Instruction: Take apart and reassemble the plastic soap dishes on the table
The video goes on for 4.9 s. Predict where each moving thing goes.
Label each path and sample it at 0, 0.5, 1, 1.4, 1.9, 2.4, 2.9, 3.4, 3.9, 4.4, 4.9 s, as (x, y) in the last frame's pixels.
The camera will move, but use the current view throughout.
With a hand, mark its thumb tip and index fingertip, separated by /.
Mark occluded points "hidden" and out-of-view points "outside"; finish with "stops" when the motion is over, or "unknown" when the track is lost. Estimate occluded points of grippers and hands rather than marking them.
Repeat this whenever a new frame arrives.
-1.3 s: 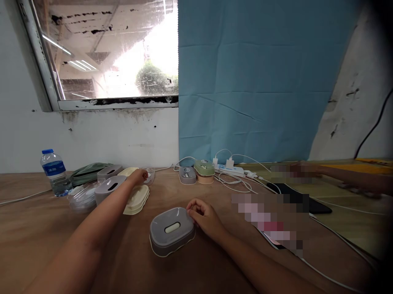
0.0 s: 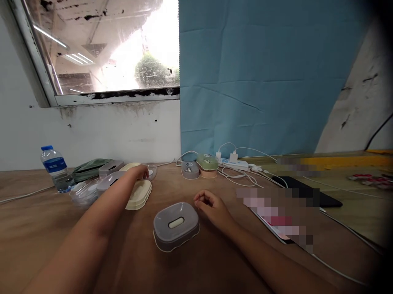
gray slotted soap dish insert: (176, 225) (176, 225) (179, 223) (180, 214) (178, 213) (178, 213) (178, 213) (167, 198) (169, 207) (165, 197) (165, 172)
cream soap dish base: (178, 245) (178, 245) (180, 243) (184, 229) (181, 226) (181, 226) (182, 226) (206, 209) (204, 204) (201, 207) (199, 211)
left hand: (150, 177)/(150, 176) (149, 176)/(148, 175) (180, 258)/(181, 211) (177, 240)/(170, 211) (173, 231)/(171, 211) (170, 228)/(171, 213) (169, 226)/(170, 213) (166, 211)/(161, 205) (175, 234)/(170, 212) (170, 214)/(173, 206) (171, 180)/(172, 178)
right hand: (195, 201)/(195, 201) (195, 202)/(195, 202) (191, 231)/(184, 200) (187, 228)/(187, 191) (185, 218)/(186, 192) (187, 216)/(187, 194) (193, 213)/(188, 191) (214, 195)/(202, 181) (214, 188)/(206, 177) (212, 191)/(203, 178) (209, 193)/(199, 181)

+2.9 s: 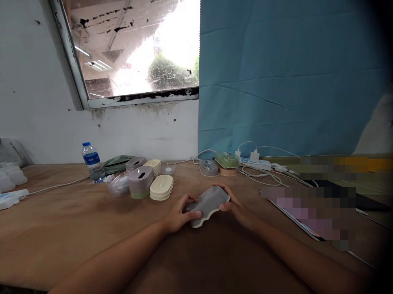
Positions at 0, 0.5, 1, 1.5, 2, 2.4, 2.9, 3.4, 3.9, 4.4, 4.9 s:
gray slotted soap dish insert: (208, 203) (195, 190) (196, 199) (189, 190) (185, 169) stops
cream soap dish base: (209, 216) (232, 203) (230, 198) (227, 201) (225, 204) (223, 207) (224, 195) (222, 191) (179, 154) (155, 160) (154, 161)
left hand: (201, 213)/(198, 204) (195, 202)/(189, 197) (203, 223)/(196, 203) (196, 206)/(198, 199) (191, 176)/(192, 175) (189, 172)/(190, 170) (217, 186)/(219, 188) (222, 209)/(216, 189) (180, 163)/(176, 155) (156, 165)/(156, 159) (154, 166)/(154, 163)
right hand: (221, 205)/(214, 185) (242, 189)/(228, 177) (242, 182)/(231, 173) (239, 185)/(229, 174) (237, 187)/(224, 177) (234, 188)/(221, 178) (237, 185)/(233, 176) (232, 186)/(230, 179) (219, 192)/(219, 189) (219, 196)/(217, 195) (219, 196)/(217, 196)

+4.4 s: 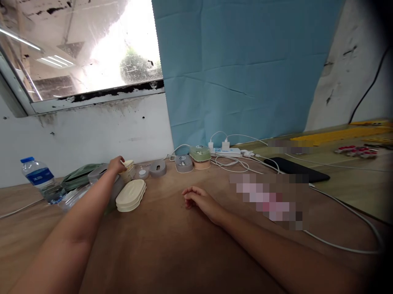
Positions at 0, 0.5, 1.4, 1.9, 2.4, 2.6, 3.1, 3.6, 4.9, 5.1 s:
gray slotted soap dish insert: (184, 163) (184, 163) (184, 163) (184, 163) (181, 165) (181, 164) (180, 163) (175, 191) (168, 221) (168, 221)
clear soap dish lid: (184, 160) (184, 160) (184, 160) (184, 160) (180, 161) (180, 161) (180, 160) (175, 187) (178, 187) (180, 186)
cream soap dish base: hidden hidden hidden hidden hidden hidden hidden (172, 203) (169, 240) (169, 240)
left hand: (126, 170)/(126, 163) (124, 172)/(124, 168) (125, 166)/(124, 163) (151, 223)/(155, 221) (149, 220)/(153, 219) (153, 225)/(158, 223) (153, 225)/(158, 224) (148, 213)/(146, 199) (160, 204)/(169, 202) (160, 197)/(167, 200)
right hand: (187, 195)/(185, 194) (186, 195)/(185, 195) (186, 195)/(185, 196) (179, 184)/(176, 174) (180, 173)/(179, 162) (178, 172)/(180, 163) (176, 170)/(183, 160) (178, 200)/(183, 185) (189, 184)/(186, 176) (192, 180)/(186, 177)

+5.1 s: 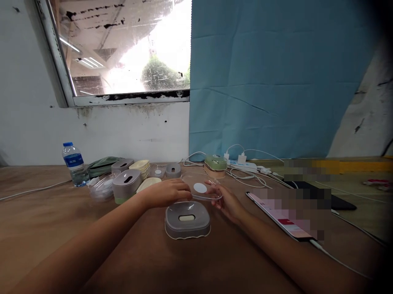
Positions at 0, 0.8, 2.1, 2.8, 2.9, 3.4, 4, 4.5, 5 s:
gray slotted soap dish insert: (187, 220) (187, 220) (188, 219) (186, 209) (185, 207) (190, 194) (206, 177) (214, 177) (207, 179)
clear soap dish lid: (203, 189) (161, 168) (157, 168) stops
cream soap dish base: (188, 237) (188, 237) (188, 235) (187, 228) (186, 227) (184, 223) (188, 218) (154, 182) (149, 184)
left hand: (184, 195)/(189, 199) (162, 170)/(165, 167) (188, 217)/(187, 193) (182, 215)/(178, 207) (181, 211)/(177, 207) (179, 225)/(172, 192) (185, 240)/(187, 234) (158, 199)/(160, 196) (149, 194)/(152, 192)
right hand: (212, 185)/(205, 181) (206, 194)/(208, 196) (203, 214)/(195, 196) (203, 237)/(191, 195) (203, 237)/(191, 198) (202, 204)/(202, 195) (214, 183)/(215, 184) (219, 180)/(217, 181) (216, 180)/(210, 180)

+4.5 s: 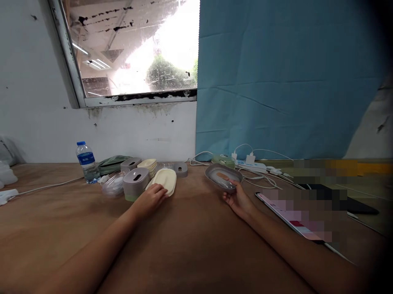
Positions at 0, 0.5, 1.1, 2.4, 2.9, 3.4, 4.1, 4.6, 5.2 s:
gray slotted soap dish insert: (223, 177) (217, 179) (209, 178) hidden (179, 165) stops
green slotted soap dish insert: (223, 161) (223, 161) (223, 161) (223, 161) (223, 161) (219, 162) (196, 196) (193, 220) (191, 230)
clear soap dish lid: (223, 158) (223, 158) (223, 158) (223, 158) (223, 158) (219, 159) (197, 189) (194, 211) (192, 200)
cream soap dish base: hidden hidden hidden hidden hidden hidden (192, 206) (193, 236) (192, 252)
left hand: (168, 197)/(169, 195) (158, 192)/(161, 191) (160, 196)/(163, 189) (161, 196)/(163, 188) (162, 196)/(164, 188) (161, 200)/(164, 187) (161, 197)/(163, 184) (185, 232)/(192, 202) (182, 196)/(181, 195)
right hand: (228, 181)/(226, 181) (225, 180)/(219, 180) (210, 189)/(209, 183) unknown

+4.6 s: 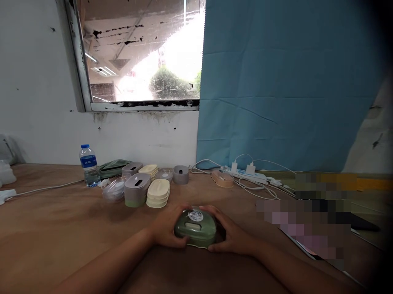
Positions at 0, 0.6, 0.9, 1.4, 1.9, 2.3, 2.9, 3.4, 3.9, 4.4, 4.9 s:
green slotted soap dish insert: (195, 229) (194, 240) (193, 250) (193, 250) (193, 250) (193, 250) (193, 250) (193, 250) (181, 242) (190, 219) (190, 218)
clear soap dish lid: (196, 220) (194, 208) (193, 211) (192, 210) (194, 207) (176, 165) (170, 174) (174, 174) (166, 173) stops
cream soap dish base: (196, 246) (194, 262) (194, 285) (194, 285) (194, 285) (194, 285) (194, 285) (194, 285) (181, 270) (191, 237) (190, 236)
left hand: (186, 241)/(194, 210) (185, 204)/(183, 203) (178, 201)/(179, 197) (175, 205)/(184, 206) (182, 225)/(182, 224) (176, 173)/(175, 173) (170, 174)/(168, 172) (177, 179)/(177, 171) (174, 204)/(175, 207) (183, 242)/(179, 198) (183, 240)/(176, 195)
right hand: (213, 254)/(201, 210) (221, 258)/(208, 198) (227, 257)/(208, 198) (222, 257)/(202, 219) (221, 252)/(203, 216) (212, 248)/(201, 221) (213, 248)/(201, 225) (216, 250)/(200, 217) (201, 260)/(188, 234) (198, 238)/(197, 214) (197, 237)/(194, 221)

